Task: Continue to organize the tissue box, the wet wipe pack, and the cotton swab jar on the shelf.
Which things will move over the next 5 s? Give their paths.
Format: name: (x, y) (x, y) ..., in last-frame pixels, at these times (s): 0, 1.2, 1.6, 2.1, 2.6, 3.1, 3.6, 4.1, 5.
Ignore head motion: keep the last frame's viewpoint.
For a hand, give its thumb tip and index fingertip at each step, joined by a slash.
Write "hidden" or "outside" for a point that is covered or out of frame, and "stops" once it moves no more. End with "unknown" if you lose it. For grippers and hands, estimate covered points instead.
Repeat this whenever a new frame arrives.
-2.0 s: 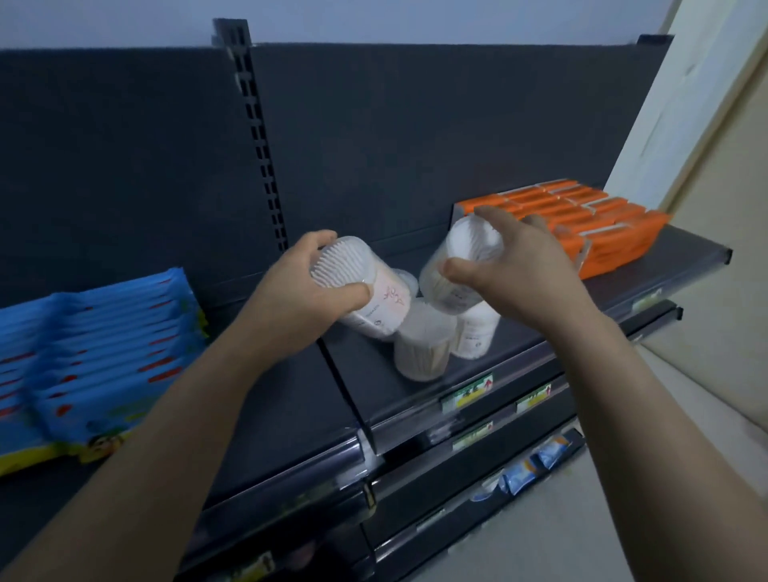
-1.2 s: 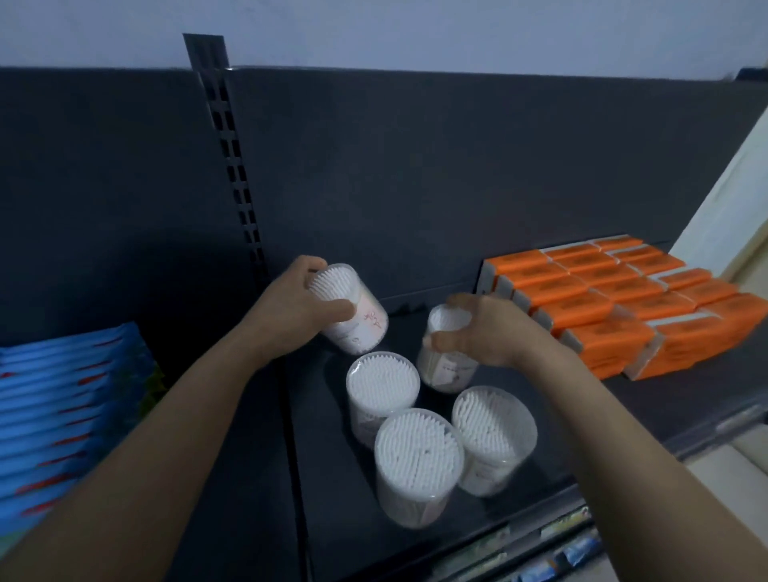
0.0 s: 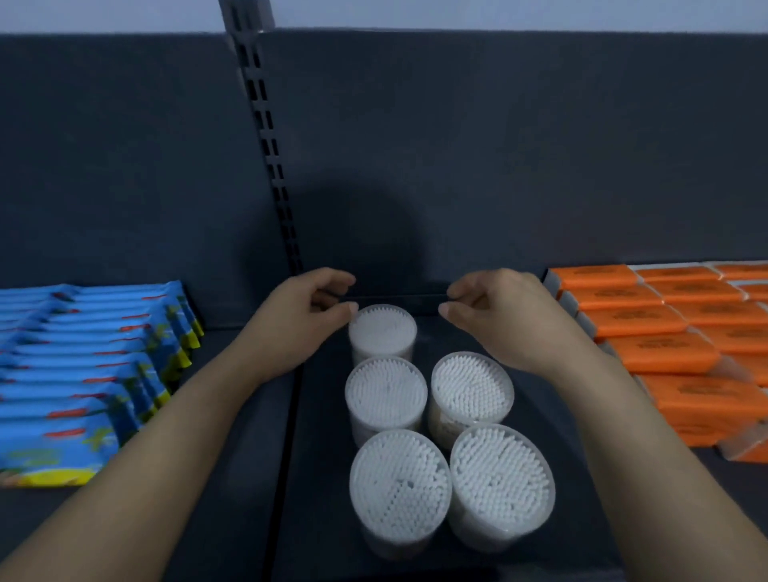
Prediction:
cotton swab jar: hidden outside outside outside outside outside (143, 450) (322, 285) (358, 256)
cotton swab jar: hidden outside outside outside outside outside (366, 422) (481, 285) (441, 332)
left hand: (357, 302)/(362, 278) outside outside outside outside outside (187, 382)/(223, 317) (353, 256)/(345, 228) (367, 242)/(328, 207)
right hand: (439, 301)/(445, 294) outside outside outside outside outside (326, 398)/(444, 309) (459, 264)/(536, 203) (419, 310)/(430, 279)

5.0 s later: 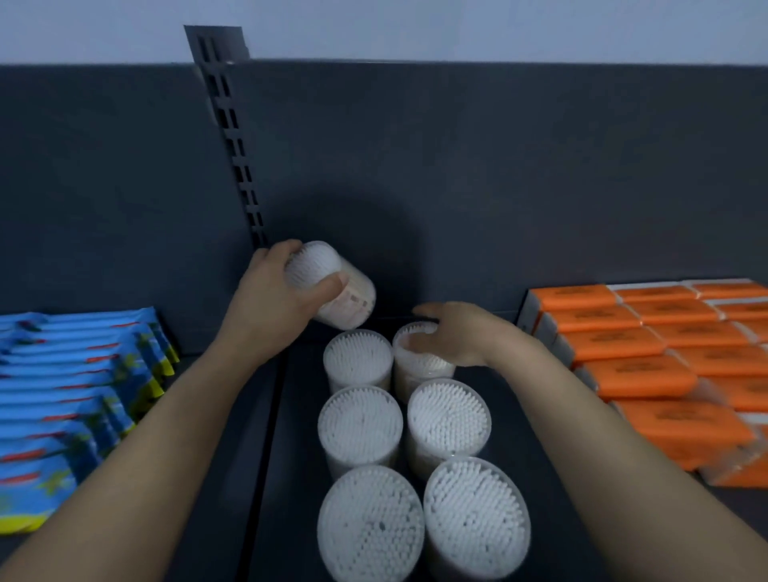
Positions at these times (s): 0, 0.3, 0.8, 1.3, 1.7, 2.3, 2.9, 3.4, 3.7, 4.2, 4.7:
cotton swab jar: (332, 284) (383, 272) (568, 440) (572, 517) stops
left hand: (343, 268)/(304, 232) (391, 255)/(369, 214) (619, 453)/(592, 359) (655, 561)/(591, 436) (400, 456)/(397, 427) unknown
right hand: (399, 335)/(412, 302) (470, 288)/(480, 273) (644, 316)/(633, 307) (629, 355)/(612, 347) (486, 401)/(471, 361) outside outside outside outside outside outside

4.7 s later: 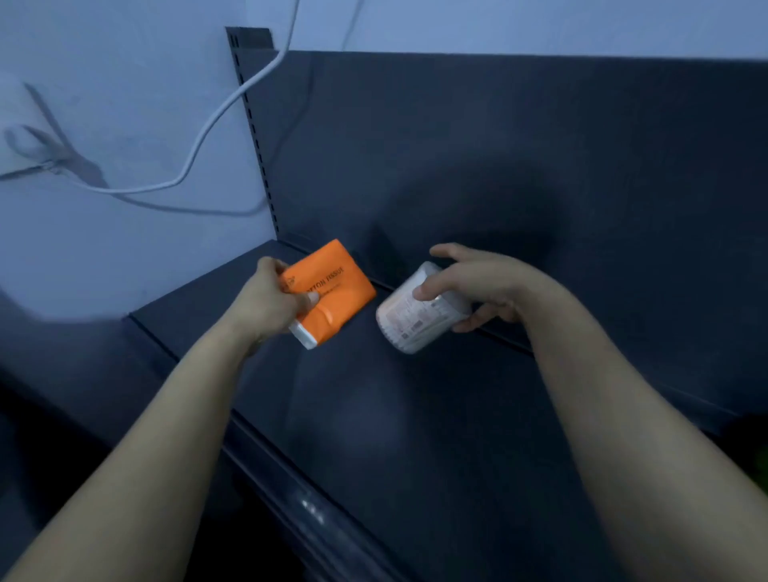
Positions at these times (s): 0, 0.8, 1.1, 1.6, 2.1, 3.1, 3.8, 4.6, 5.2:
cotton swab jar: (421, 308) outside hidden hidden hidden hidden hidden hidden hidden
orange tissue pack: (328, 292) outside hidden hidden hidden hidden hidden hidden hidden
left hand: (317, 293)/(292, 270) outside unknown
right hand: (418, 294)/(423, 256) outside unknown

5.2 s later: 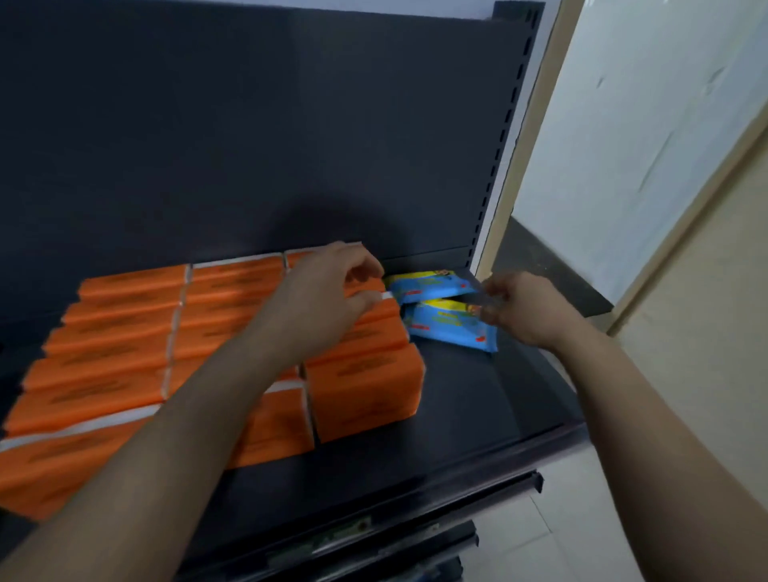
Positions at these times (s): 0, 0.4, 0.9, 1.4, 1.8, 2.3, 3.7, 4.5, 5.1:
blue wet wipe pack: (430, 286) (454, 275) (454, 279) (452, 230) (410, 187) (134, 266) hidden outside hidden
blue wet wipe pack: (452, 325) (448, 327) (456, 336) (465, 316) (449, 213) (234, 215) hidden hidden outside
left hand: (381, 292)/(383, 272) (430, 285)/(423, 267) (435, 301)/(422, 276) (418, 234)/(421, 230) (366, 191)/(383, 179) (71, 261)/(35, 252) unknown
right hand: (476, 310)/(479, 292) (458, 336)/(462, 311) (466, 341)/(464, 322) (479, 319)/(478, 307) (457, 213)/(462, 206) (241, 241)/(225, 221) unknown

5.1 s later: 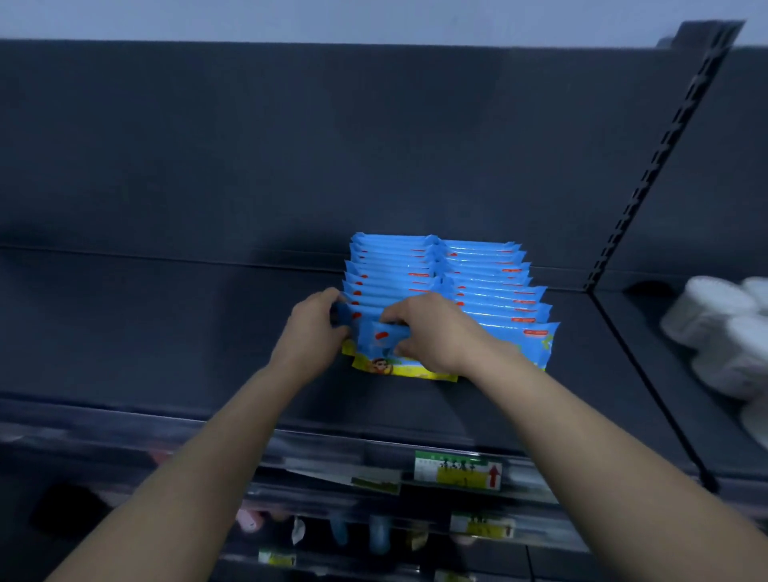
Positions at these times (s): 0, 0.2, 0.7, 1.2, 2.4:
blue wet wipe pack: (358, 318) (348, 317) (375, 334) (387, 334) (401, 335)
blue wet wipe pack: (406, 349) (393, 343) (447, 353) (463, 359) (487, 351)
left hand: (345, 330)/(347, 315) (332, 330)/(346, 315) (359, 331)/(343, 290) (357, 336)/(347, 286) (387, 350)/(368, 285)
right hand: (398, 342)/(375, 318) (388, 326)/(371, 310) (447, 343)/(423, 316) (454, 348)/(430, 323) (519, 383)/(505, 318)

